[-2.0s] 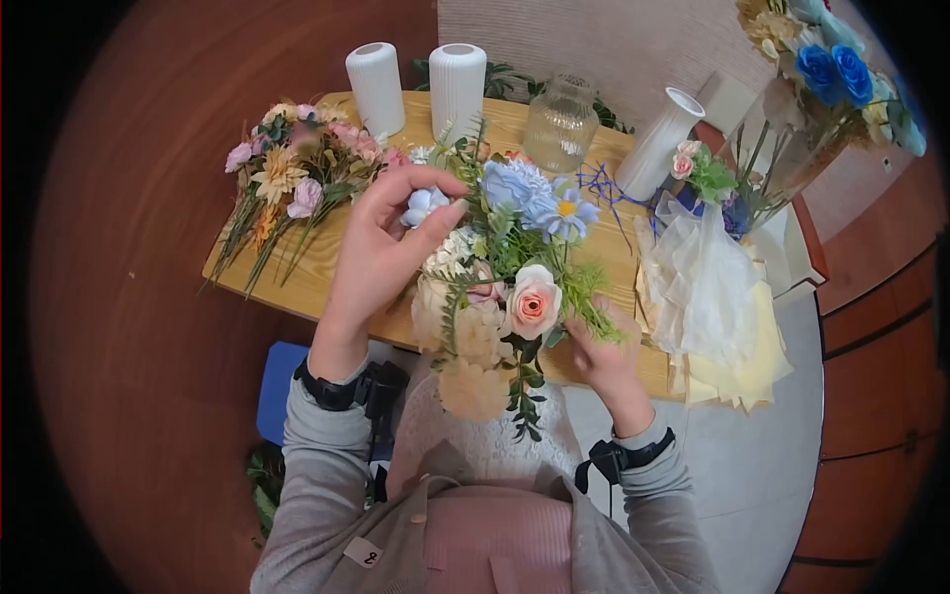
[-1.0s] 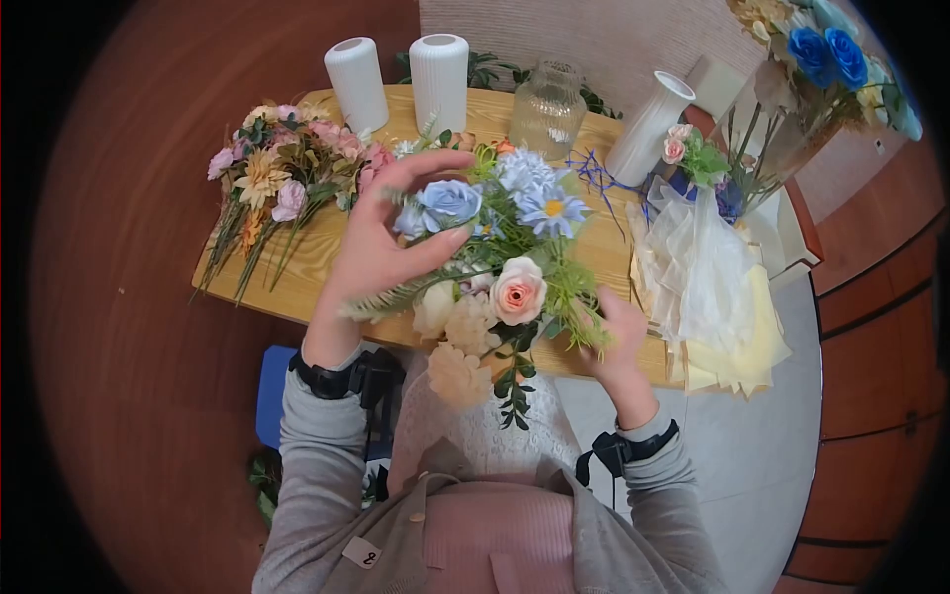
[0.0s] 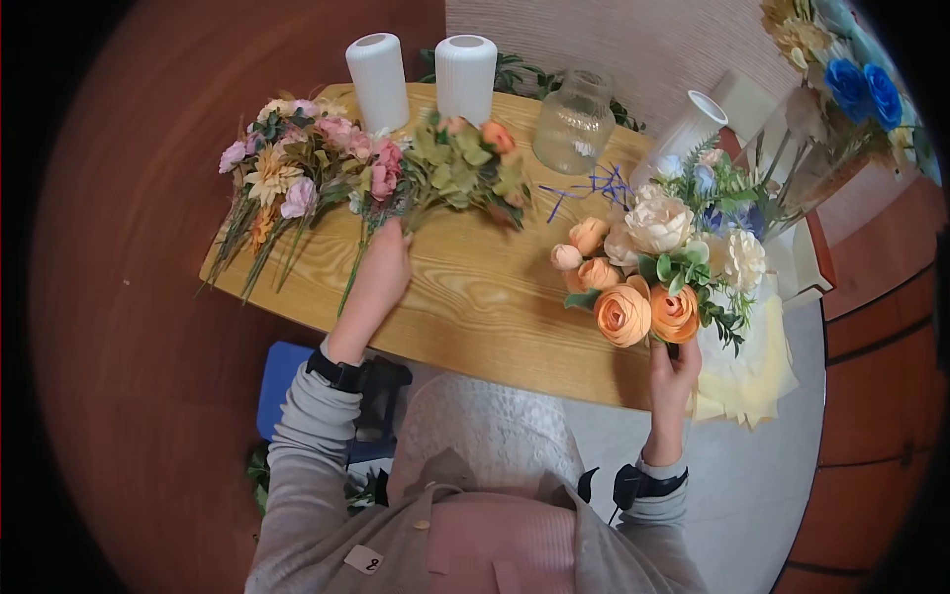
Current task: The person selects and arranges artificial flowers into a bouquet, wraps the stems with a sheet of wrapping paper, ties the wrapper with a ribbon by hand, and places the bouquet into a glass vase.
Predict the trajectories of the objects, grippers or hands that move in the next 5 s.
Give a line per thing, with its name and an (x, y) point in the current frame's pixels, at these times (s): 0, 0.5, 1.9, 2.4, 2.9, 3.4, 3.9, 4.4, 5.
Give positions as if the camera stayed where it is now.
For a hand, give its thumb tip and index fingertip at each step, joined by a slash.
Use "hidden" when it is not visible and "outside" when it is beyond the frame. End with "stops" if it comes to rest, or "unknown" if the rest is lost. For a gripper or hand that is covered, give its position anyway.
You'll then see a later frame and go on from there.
mixed bouquet of peach, white and blue flowers: (661, 260) (643, 254) (460, 219) (459, 234) (464, 235) (442, 232) (333, 258) (311, 264) (404, 198)
leafy green sprig with orange buds: (457, 168) (414, 156) hidden (447, 189) stops
translucent white wrapping sheet: (727, 334) (727, 334) (727, 334) (727, 334) (763, 316) (824, 324) (589, 256) (529, 298) (557, 310)
left hand: (406, 238)/(401, 226) (367, 223)/(360, 205) (498, 272)/(513, 271) (492, 290)/(502, 285) (496, 297)/(503, 292) (478, 294)/(484, 291) (392, 310)/(402, 300) (362, 304)/(380, 298) (449, 251)/(467, 252)
right hand: (657, 333)/(661, 322) (654, 332)/(657, 317) (581, 345)/(576, 306) (764, 309)/(770, 314) (752, 315)/(760, 314) (850, 304)/(838, 280) (567, 306)/(561, 294) (550, 346)/(545, 306) (600, 332)/(611, 294)

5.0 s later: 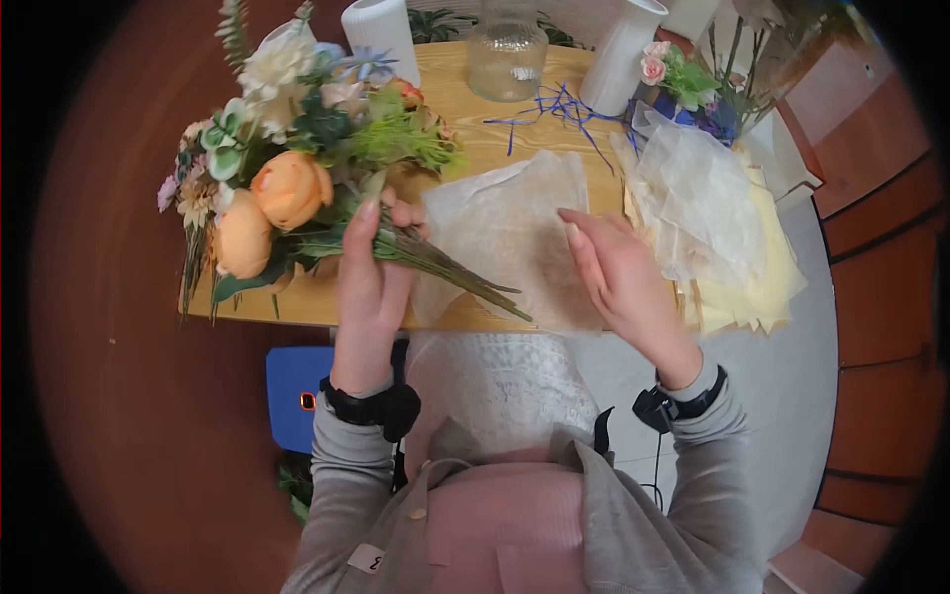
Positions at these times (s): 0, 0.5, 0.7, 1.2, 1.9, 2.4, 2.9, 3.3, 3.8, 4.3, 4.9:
mixed bouquet of peach, white and blue flowers: (304, 163) (428, 136) (459, 127) (439, 172) (434, 175) (444, 163) (430, 170) (398, 162) (366, 154) (378, 164) (383, 168)
translucent white wrapping sheet: (508, 238) (508, 238) (508, 238) (501, 255) (527, 229) (513, 216) (499, 225) (475, 226) (449, 227) (486, 247) (458, 262)
left hand: (363, 202)/(387, 198) (490, 201)/(501, 186) (464, 284)/(468, 216) (428, 309)/(442, 284) (475, 245)/(469, 234) (475, 274)/(467, 260) (480, 223)/(493, 212) (449, 204)/(457, 191) (422, 192)/(437, 175) (432, 214)/(435, 194) (443, 218)/(459, 213)
right hand: (561, 252)/(566, 207) (500, 235)/(500, 192) (513, 215)/(514, 196) (495, 241)/(497, 227) (490, 250)/(493, 227) (507, 229)/(510, 237) (500, 243)/(500, 258) (508, 291)/(517, 296) (565, 249)/(535, 239) (559, 250)/(540, 246) (525, 395)/(504, 379)

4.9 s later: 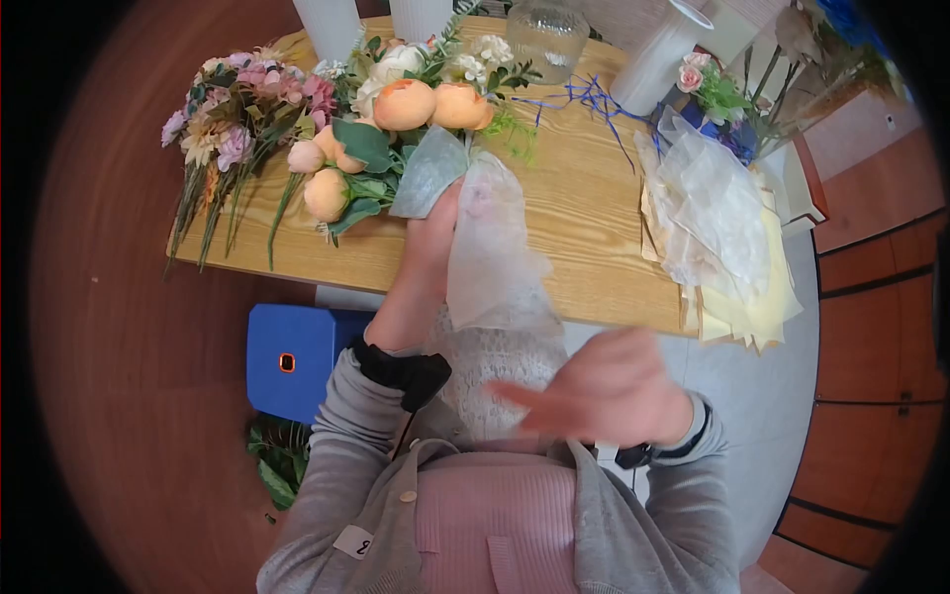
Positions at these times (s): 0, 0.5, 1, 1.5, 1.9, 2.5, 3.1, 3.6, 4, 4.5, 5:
mixed bouquet of peach, white and blue flowers: (416, 122) (437, 126) (446, 124) (466, 109) (487, 102) (495, 104) (481, 103) (435, 101) (444, 110) (428, 106) (428, 120)
translucent white wrapping sheet: (482, 230) (513, 239) (513, 230) (524, 177) (489, 203) (501, 182) (485, 182) (503, 224) (512, 224) (496, 214) (494, 196)
left hand: (470, 183)/(487, 181) (492, 197)/(505, 185) (494, 202)/(495, 179) (551, 230)/(541, 201) (441, 150)/(428, 152) (540, 254)/(493, 188) (510, 192)/(493, 177) (490, 169)/(501, 151) (495, 175)/(502, 163) (483, 169)/(497, 164) (509, 187)/(513, 169)
right hand: (545, 376)/(527, 356) (507, 255)/(495, 222) (501, 251)/(500, 219) (506, 233)/(507, 219) (506, 221)/(504, 223) (506, 220)/(498, 209) (490, 236)/(505, 234) (522, 211)/(524, 211) (543, 208)/(547, 212) (504, 266)/(502, 254) (505, 209)/(513, 198)

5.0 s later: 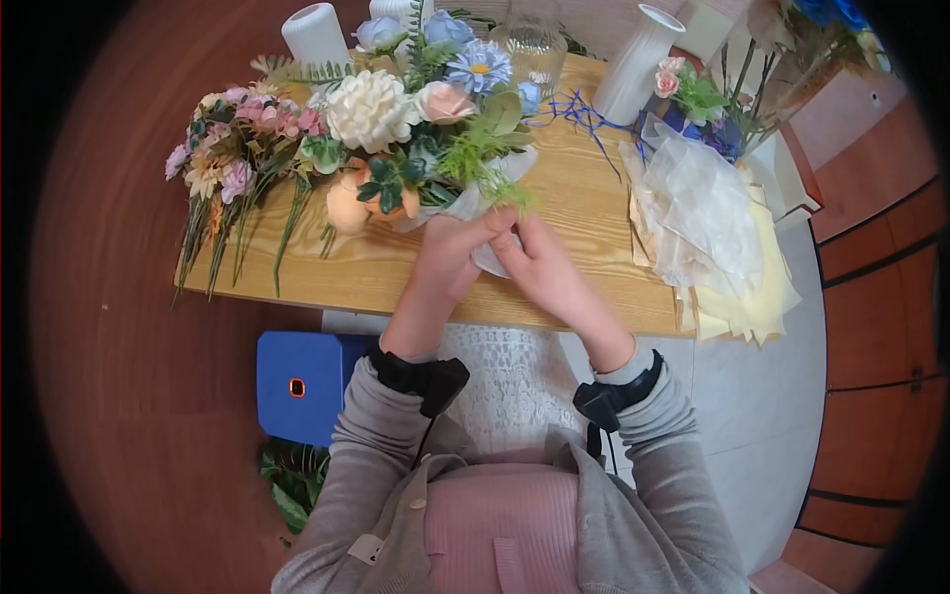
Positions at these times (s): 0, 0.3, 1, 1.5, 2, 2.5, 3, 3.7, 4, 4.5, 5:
mixed bouquet of peach, white and blue flowers: (416, 148) (412, 151) (400, 141) (412, 86) (418, 95) (407, 87) (405, 86) (394, 85) (389, 84) (378, 95) (394, 89)
translucent white wrapping sheet: (482, 215) (489, 218) (472, 188) (465, 136) (471, 145) (468, 146) (471, 145) (473, 145) (472, 145) (454, 129) (476, 162)
thin blue ribbon: hidden hidden hidden hidden hidden (557, 101) (595, 55) (506, 131) (483, 125) (470, 134) (480, 156)
left hand: (494, 206)/(498, 188) (480, 199)/(493, 190) (486, 191)/(494, 183) (483, 125)/(498, 129) (475, 120)/(489, 139) (465, 116)/(468, 124) (463, 112)/(466, 126) (460, 107)/(462, 126) (458, 106)/(462, 123) (450, 102)/(459, 118) (461, 117)/(458, 146)
right hand: (493, 226)/(501, 216) (494, 228)/(508, 209) (492, 225)/(507, 211) (490, 173)/(501, 163) (502, 173)/(506, 165) (543, 122)/(544, 116) (610, 31)/(607, 32) (500, 128)/(511, 134) (487, 128)/(495, 132) (476, 158)/(480, 164) (493, 156)/(493, 160)

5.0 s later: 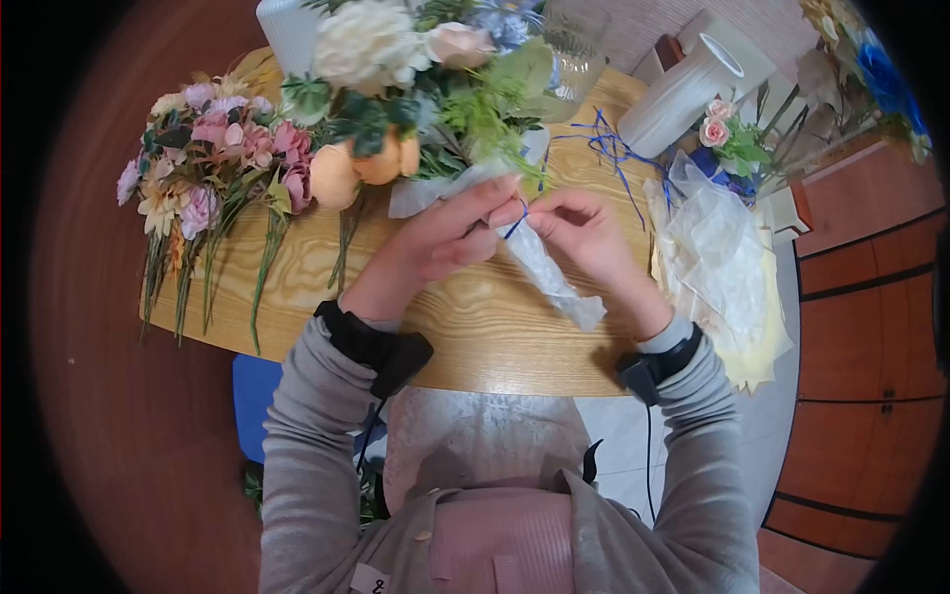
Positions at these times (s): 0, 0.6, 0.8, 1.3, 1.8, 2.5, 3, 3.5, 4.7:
mixed bouquet of peach, white and blue flowers: (408, 119) (376, 125) (398, 116) (486, 137) (519, 156) (590, 157) stops
translucent white wrapping sheet: (512, 230) (503, 197) (512, 238) (516, 266) (521, 267) (553, 255) stops
thin blue ribbon: (517, 221) (501, 204) (505, 223) (510, 257) (519, 262) (538, 251) (531, 262) (525, 261) (539, 246)
left hand: (500, 171)/(493, 211) (477, 139)/(481, 182) (483, 177)/(484, 206) (523, 210)/(534, 237) (531, 219)/(536, 236) (532, 263)/(524, 239) (511, 233)/(504, 228) (501, 217)/(497, 217) (503, 209)/(501, 207)
right hand: (528, 217)/(527, 221) (498, 255)/(484, 252) (501, 252)/(489, 247) (526, 254)/(534, 246) (531, 259)/(543, 260) (540, 252)/(549, 254) (552, 251)/(551, 243) (544, 256)/(545, 251) (563, 252)/(559, 239)

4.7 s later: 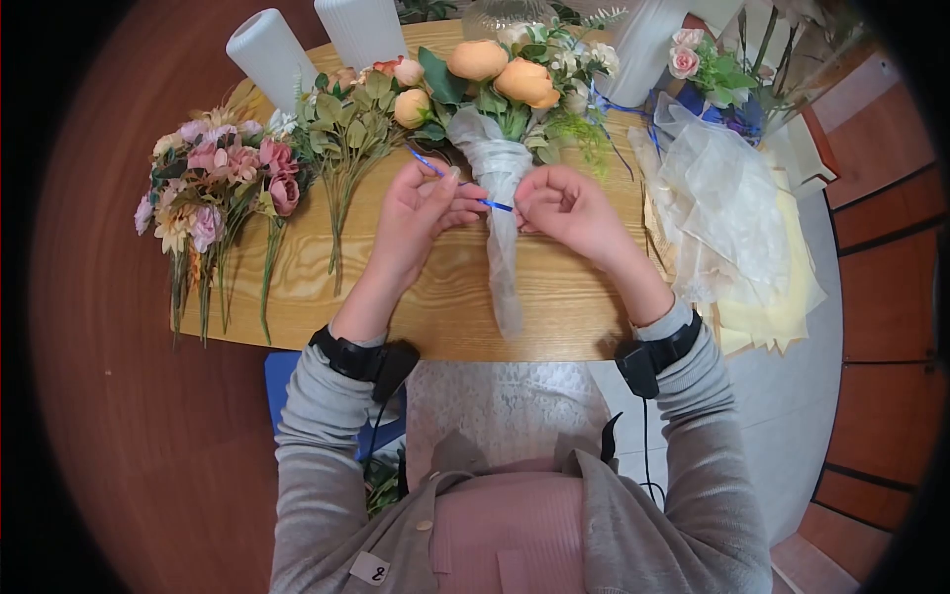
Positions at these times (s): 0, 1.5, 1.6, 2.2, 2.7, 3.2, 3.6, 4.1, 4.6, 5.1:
thin blue ribbon: (496, 205) (505, 188) (505, 188) (501, 187) (509, 173) (505, 180) (516, 187) (513, 194) (503, 184) (507, 181)
left hand: (449, 174)/(451, 173) (423, 167)/(430, 169) (421, 167)/(427, 170) (418, 158)/(421, 164) (497, 183)/(488, 175) (503, 187)/(496, 171) (491, 204)/(484, 196) (494, 199)/(493, 189) (492, 191)/(493, 182) (494, 184)/(492, 172)
right hand: (523, 208)/(519, 196) (547, 180)/(536, 176) (549, 180)/(539, 172) (536, 173)/(530, 171) (505, 189)/(504, 182) (508, 188)/(504, 188) (513, 190)/(504, 186) (516, 196)/(512, 180) (523, 194)/(519, 180) (527, 187)/(531, 177)

